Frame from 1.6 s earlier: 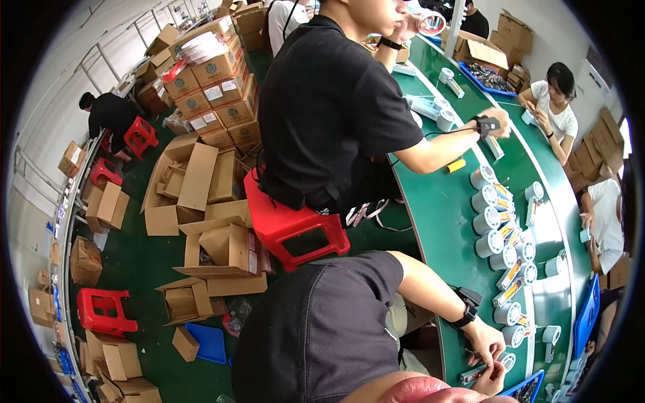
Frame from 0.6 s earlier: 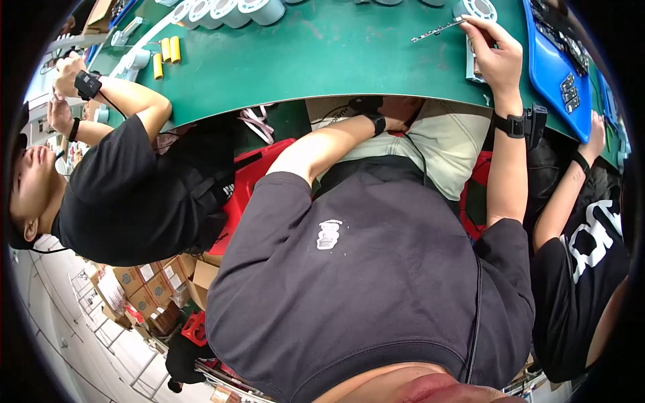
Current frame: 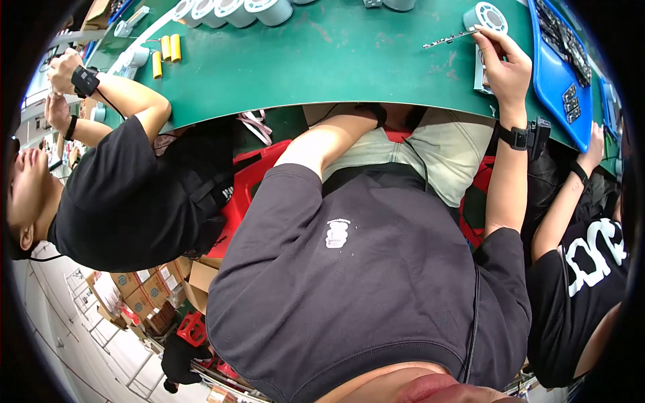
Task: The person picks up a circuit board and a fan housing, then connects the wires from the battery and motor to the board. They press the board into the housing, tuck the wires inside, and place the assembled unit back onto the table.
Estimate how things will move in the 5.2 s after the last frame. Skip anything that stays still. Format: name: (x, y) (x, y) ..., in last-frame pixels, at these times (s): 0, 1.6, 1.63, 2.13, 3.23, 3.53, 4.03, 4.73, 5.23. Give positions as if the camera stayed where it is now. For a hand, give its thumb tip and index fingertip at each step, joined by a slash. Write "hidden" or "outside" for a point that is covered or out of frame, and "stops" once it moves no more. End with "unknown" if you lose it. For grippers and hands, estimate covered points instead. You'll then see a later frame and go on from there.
narrow black circuit board: hidden (441, 46) (442, 47) (448, 55) (457, 53) (463, 53) (466, 46) (469, 55) (451, 49)
left hand: (403, 125)/(412, 106) (407, 123)/(408, 111) (403, 121)/(405, 111) (442, 108)/(450, 89) (460, 64)/(470, 37) (469, 59)/(482, 45) (475, 54)/(484, 41) (476, 64)/(480, 52) (460, 59)/(468, 36)

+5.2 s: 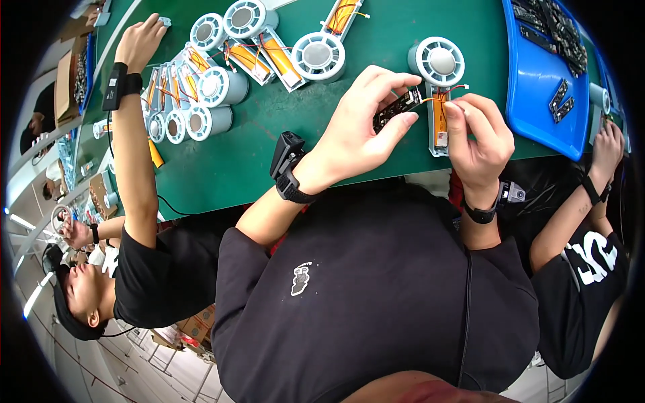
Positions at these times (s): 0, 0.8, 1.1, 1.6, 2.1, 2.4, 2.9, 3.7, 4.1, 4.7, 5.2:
narrow black circuit board: (397, 109) (407, 97) (401, 95) (408, 94) (415, 94) (409, 82) (408, 66) (409, 61) (402, 60) (412, 76) (455, 124)
left hand: (410, 117)/(417, 82) (417, 114)/(429, 85) (405, 111)/(416, 82) (421, 100)/(433, 83) (418, 108)/(433, 85) (425, 109)/(440, 86) (418, 112)/(434, 92) (419, 109)/(434, 94) (417, 108)/(430, 95) (425, 123)/(451, 108) (435, 152)/(455, 124)
right hand: (441, 103)/(449, 100) (431, 100)/(435, 85) (421, 92)/(426, 76) (434, 103)/(442, 85) (446, 89)/(452, 84) (451, 92)/(453, 85) (433, 106)/(433, 100) (439, 104)/(429, 70) (436, 118)/(446, 73) (469, 126)/(471, 97) (444, 138)/(444, 133)

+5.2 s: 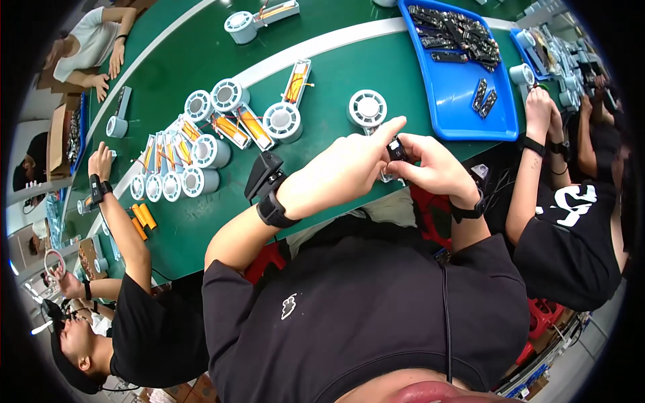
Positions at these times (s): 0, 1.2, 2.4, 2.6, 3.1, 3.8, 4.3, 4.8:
light blue fan housing with battery: (371, 123) (372, 149) (374, 151) (376, 155) (357, 132) (361, 134) (362, 141) (349, 135)
narrow black circuit board: (395, 149) (388, 135) (395, 146) (393, 141) (389, 133) (394, 133) (387, 131) (367, 137)
left hand: (385, 176)/(396, 149) (366, 142)/(366, 135) (362, 147)/(359, 144) (363, 145)/(359, 142) (353, 148)/(350, 138) (359, 148)/(356, 136) (354, 147)/(357, 134) (351, 151)/(350, 143)
right hand: (389, 161)/(389, 160) (386, 143)/(381, 128) (386, 154)/(386, 139) (384, 149)/(384, 135) (384, 139)/(384, 125) (386, 142)/(384, 125) (384, 139)/(381, 126) (368, 150)/(368, 132)

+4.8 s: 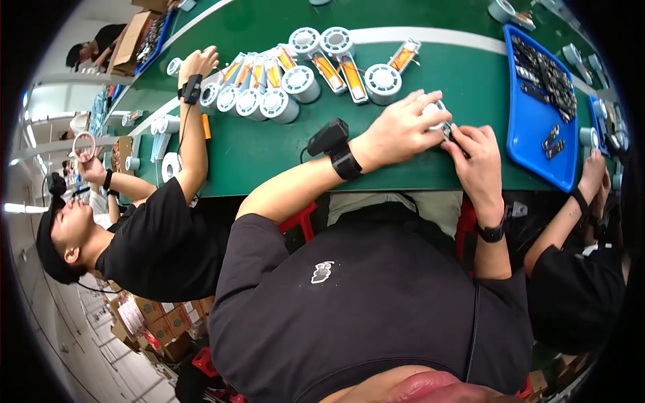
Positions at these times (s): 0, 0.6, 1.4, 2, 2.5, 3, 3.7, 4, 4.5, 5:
light blue fan housing with battery: (441, 123) (460, 139) outside outside stops
narrow black circuit board: (450, 135) (478, 149) outside outside stops
light blue fan housing with battery: (176, 66) (176, 66) (176, 66) (176, 66) (226, 16) (444, 128) (447, 113) stops
left hand: (436, 139)/(439, 131) (453, 141)/(454, 139) (382, 5)/(397, 2) (271, 9)/outside (253, 25)/(244, 16) (448, 125)/(450, 121) (345, 78)/(349, 71) (192, 127)/(199, 117) (229, 115)/(233, 110) (380, 166)/(385, 159)
right hand: (449, 146)/(455, 130) (480, 145)/(473, 130) (488, 129)/(466, 102) (469, 131)/(463, 119) (461, 132)/(455, 123) (471, 129)/(464, 123) (464, 135)/(459, 127) (470, 133)/(465, 126) (471, 133)/(466, 123) (533, 102)/(533, 94)

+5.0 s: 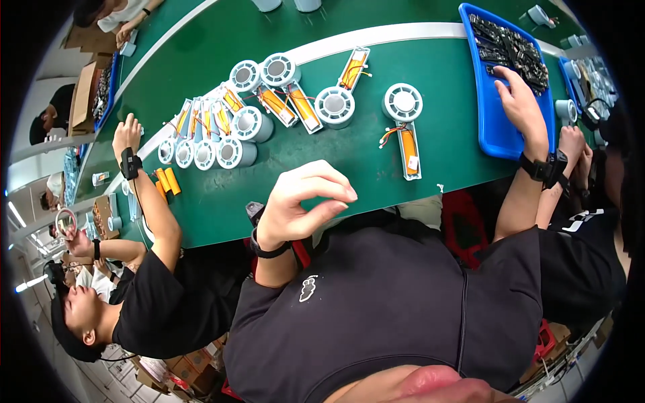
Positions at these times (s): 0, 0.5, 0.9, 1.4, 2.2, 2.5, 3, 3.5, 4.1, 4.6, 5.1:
narrow black circuit board: hidden (501, 99) (357, 166) (355, 155) (383, 134) (384, 125) (381, 130) (381, 130) (382, 131) (380, 131) (386, 134)
left hand: (343, 202)/(347, 195) (369, 197)/(377, 182) (361, 162)/(354, 127) (364, 158)/(362, 133) (396, 138)/(395, 120) (394, 130)/(391, 115) (395, 135)/(395, 129) (388, 135)/(390, 125) (392, 135)/(392, 124) (389, 131)/(389, 121) (398, 137)/(398, 130)
right hand: (497, 78)/(495, 69) (500, 84)/(502, 83) (393, 177)/(384, 165) (404, 133)/(396, 118) (401, 124)/(398, 117) (402, 123)/(400, 117) (396, 126)/(397, 124) (397, 130)/(398, 127) (397, 131)/(396, 126) (396, 128)/(395, 125) (402, 129)/(407, 126)

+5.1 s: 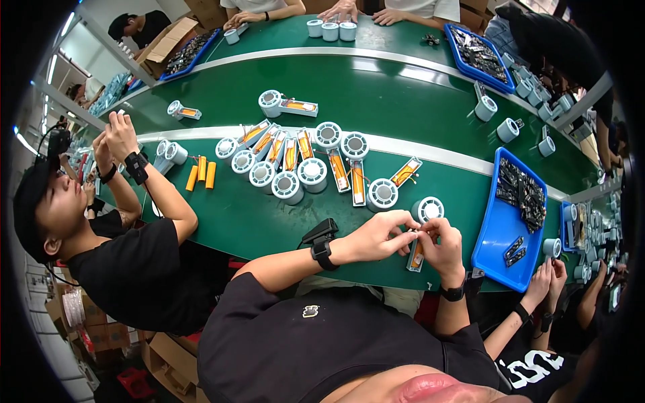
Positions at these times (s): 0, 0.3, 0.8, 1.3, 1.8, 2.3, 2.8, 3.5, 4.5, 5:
narrow black circuit board: (406, 231) (404, 238) (398, 231) (395, 234) (404, 229) (413, 224) (421, 231) hidden (411, 240) (411, 241)
left hand: (414, 236)/(415, 231) (415, 244)/(416, 239) (409, 233)/(409, 226) (411, 235)/(412, 226) (407, 242)/(416, 227) (407, 231)/(421, 213) (415, 238)/(429, 221) (411, 238)/(423, 227) (404, 245)/(420, 231) (404, 247)/(418, 231)
right hand: (417, 231)/(423, 231) (418, 233)/(427, 232) (429, 238)/(434, 231) (413, 250)/(412, 236) (420, 248)/(417, 243) (423, 224)/(424, 217) (426, 226)/(425, 222) (418, 235)/(417, 229) (421, 239)/(422, 234) (422, 240)/(419, 233)

